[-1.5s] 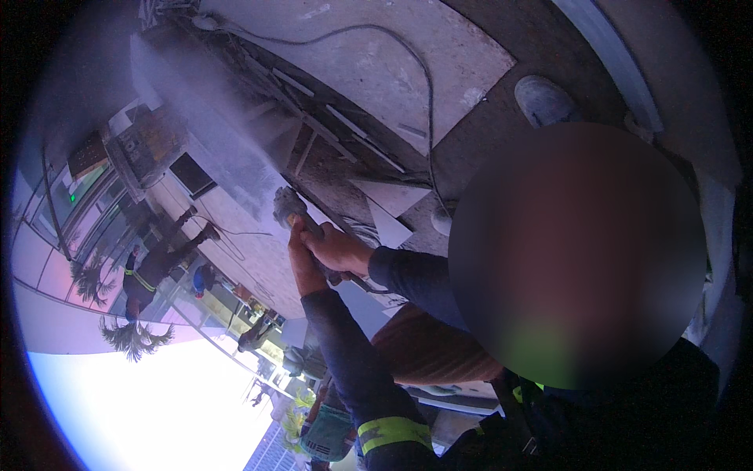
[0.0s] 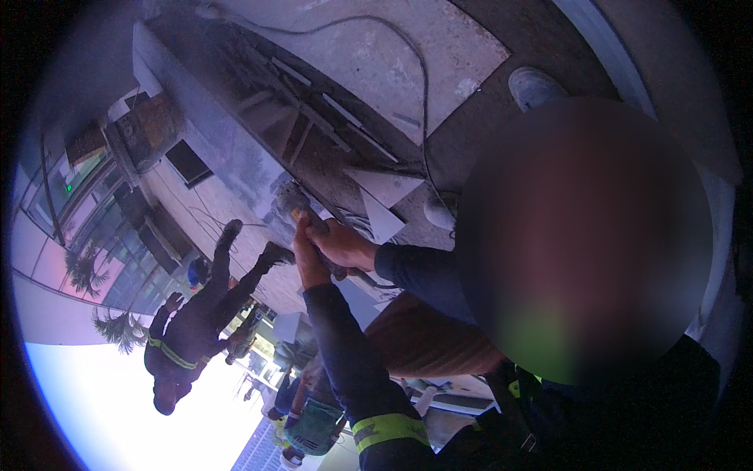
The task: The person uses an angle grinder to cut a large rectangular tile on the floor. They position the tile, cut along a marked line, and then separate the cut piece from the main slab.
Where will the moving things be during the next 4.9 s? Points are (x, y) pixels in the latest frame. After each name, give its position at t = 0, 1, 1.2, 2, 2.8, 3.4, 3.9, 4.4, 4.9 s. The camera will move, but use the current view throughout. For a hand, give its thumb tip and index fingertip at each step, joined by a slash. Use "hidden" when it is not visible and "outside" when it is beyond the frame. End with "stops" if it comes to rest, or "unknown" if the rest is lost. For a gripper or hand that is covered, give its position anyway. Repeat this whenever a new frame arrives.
angle grinder: (304, 214) (309, 218) (309, 217) (312, 219) (259, 217) (255, 278) (255, 261) (258, 250) (304, 246)
left hand: (301, 214)/(315, 213) (308, 216)/(321, 212) (308, 215)/(321, 212) (311, 218)/(324, 215) (266, 218)/(281, 196) (262, 287)/(264, 255) (272, 269)/(257, 232) (280, 254)/(275, 220) (340, 283)/(310, 225)
right hand: (309, 231)/(328, 227) (316, 229)/(332, 232) (315, 229)/(330, 230) (319, 234)/(332, 235) (327, 281)/(289, 216) (349, 307)/(277, 253) (348, 295)/(280, 245) (350, 297)/(287, 236) (357, 316)/(340, 238)

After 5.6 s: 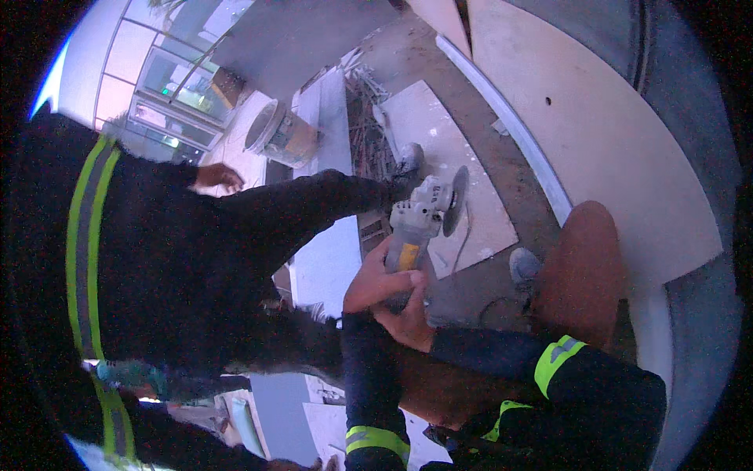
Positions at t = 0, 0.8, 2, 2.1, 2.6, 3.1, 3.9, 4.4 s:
angle grinder: (413, 239) (351, 269) (297, 314) (296, 314) (299, 316) (301, 318) (303, 320) (317, 313)
left hand: (419, 278)/(412, 241) (373, 300)/(366, 266) (312, 324)/(318, 304) (307, 323)/(315, 305) (304, 322)/(316, 306) (310, 321)/(322, 310) (320, 325)/(331, 313) (337, 320)/(331, 308)
right hand: (373, 308)/(400, 272) (361, 331)/(373, 270) (358, 353)/(322, 305) (356, 355)/(319, 308) (356, 353)/(323, 306) (363, 354)/(326, 307) (362, 353)/(329, 307) (367, 348)/(341, 296)

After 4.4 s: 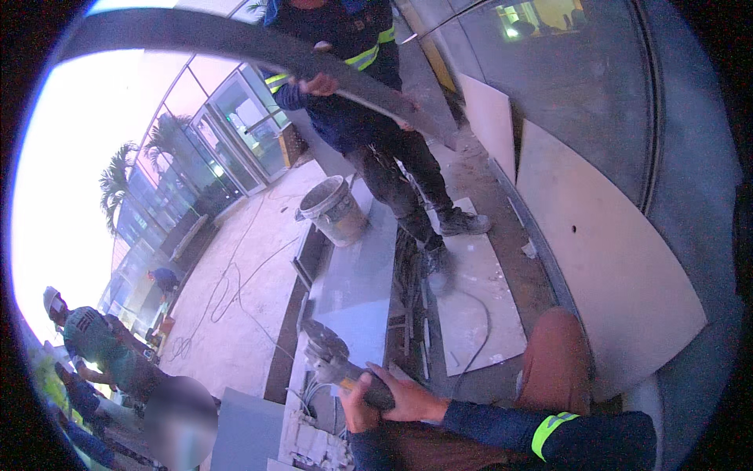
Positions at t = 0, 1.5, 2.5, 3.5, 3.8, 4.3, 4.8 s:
angle grinder: (345, 371) (417, 376) (427, 370) (412, 367) (412, 364) (393, 367) (365, 391)
left hand: (365, 381)/(359, 371) (431, 398)/(411, 366) (435, 394)/(400, 369) (424, 386)/(395, 367) (424, 388)/(393, 362) (401, 384)/(379, 365) (330, 398)/(352, 382)
right hand: (380, 413)/(371, 362) (407, 400)/(408, 378) (409, 398)/(408, 375) (408, 403)/(407, 380) (405, 398)/(404, 376) (398, 411)/(403, 381) (393, 421)/(389, 385)

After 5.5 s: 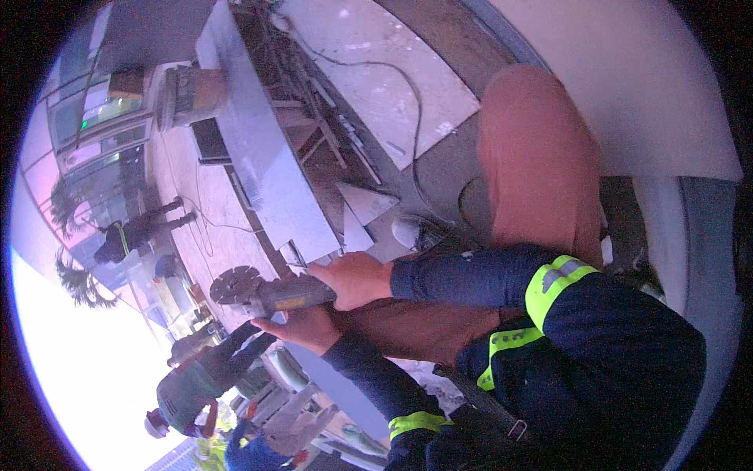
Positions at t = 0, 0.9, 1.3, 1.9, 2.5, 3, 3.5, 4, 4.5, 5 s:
angle grinder: (277, 296) (281, 260) (288, 272) (254, 263) (254, 254) (255, 242) (248, 238) (245, 248) (247, 236) (247, 243)
left hand: (254, 326)/(270, 280) (253, 270)/(280, 251) (265, 276)/(279, 266) (263, 262)/(275, 258) (235, 256)/(251, 246) (234, 247)/(250, 238) (237, 246)/(253, 236) (252, 245)/(255, 247) (240, 249)/(259, 237) (245, 253)/(262, 242)
right hand: (339, 301)/(319, 273) (331, 288)/(324, 262) (337, 298)/(331, 268) (304, 239)/(307, 232) (293, 168)/(292, 170) (296, 179)/(299, 176) (321, 238)/(334, 231) (327, 242)/(341, 237) (305, 170)/(301, 168) (317, 175)/(319, 171)

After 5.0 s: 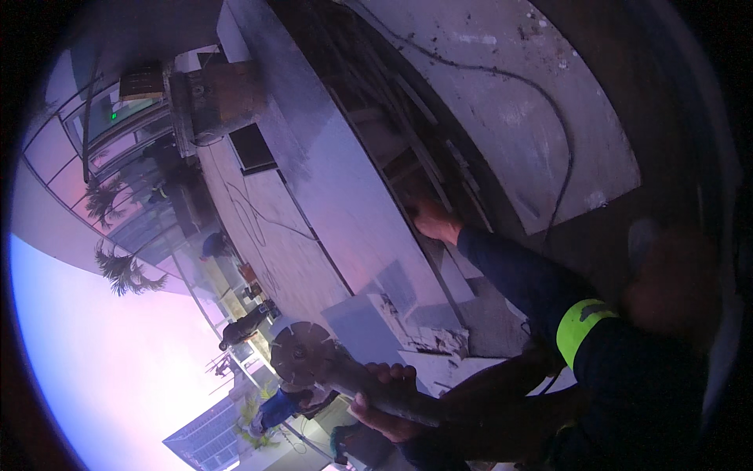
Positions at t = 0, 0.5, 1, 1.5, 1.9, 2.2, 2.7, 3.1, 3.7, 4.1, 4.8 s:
angle grinder: (351, 377) (352, 391) (346, 402) (344, 407) (347, 409) (345, 411) (343, 406) (354, 404) (361, 399) (427, 398) (573, 241)
long gray rectangular tile: (339, 159) (339, 159) (355, 184) (329, 197) (330, 197) (347, 198) (364, 185) (360, 180) (400, 243) stops
left hand: (354, 400)/(369, 369) (356, 412)/(367, 380) (351, 423)/(359, 392) (342, 421)/(353, 399) (343, 429)/(351, 404) (344, 430)/(350, 405) (344, 427)/(351, 401) (353, 420)/(364, 396) (365, 374)/(374, 359) (472, 367)/(466, 317) (388, 423)/(381, 403)
right hand: (410, 213)/(409, 204) (433, 307)/(443, 285) (437, 304)/(450, 289) (411, 333)/(417, 315) (413, 329)/(419, 303) (426, 321)/(432, 296) (444, 300)/(452, 286) (439, 301)/(451, 280) (444, 416)/(424, 357) (489, 379)/(476, 349) (577, 236)/(584, 218)

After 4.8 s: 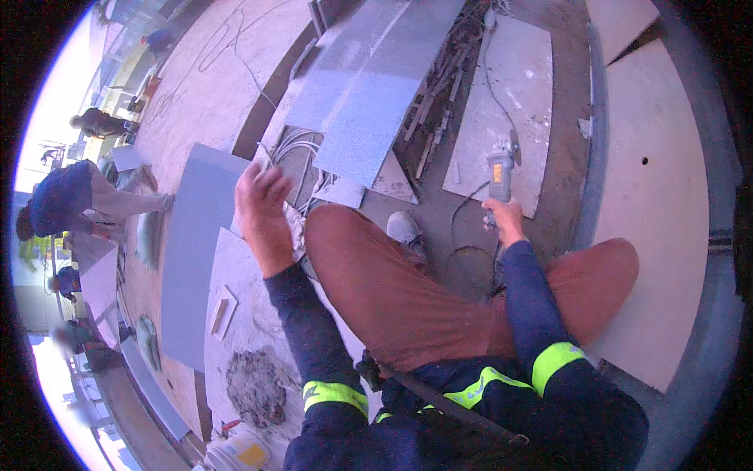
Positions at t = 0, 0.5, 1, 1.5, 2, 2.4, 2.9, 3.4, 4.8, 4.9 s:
angle grinder: (500, 180) (493, 165) (470, 142) stops
triangular tile offcut: (342, 193) (342, 193) (321, 206) (301, 211) (322, 100) (330, 107) (335, 112) (330, 115) stops
dust-mottled triangular tile offcut: (393, 180) (393, 180) (393, 180) (393, 180) (403, 187) (404, 182) (403, 176) (443, 135) (383, 76) (360, 75)
left hand: (266, 188)/(271, 170) (362, 237)/(350, 237) (363, 217)/(354, 198) (314, 228)/(291, 217) (326, 121)/(309, 97) (329, 117)/(317, 96) (331, 111)/(318, 94) (312, 133)/(293, 116) (309, 133)/(309, 151) (306, 126)/(301, 139)
right hand: (485, 204)/(493, 202) (498, 204)/(519, 191) (463, 208)/(480, 191) (410, 212)/(420, 191) (413, 214)/(422, 202) (415, 210)/(424, 198) (412, 194)/(417, 195) (492, 161)/(488, 161) (431, 111)/(427, 108) (399, 110)/(395, 108)

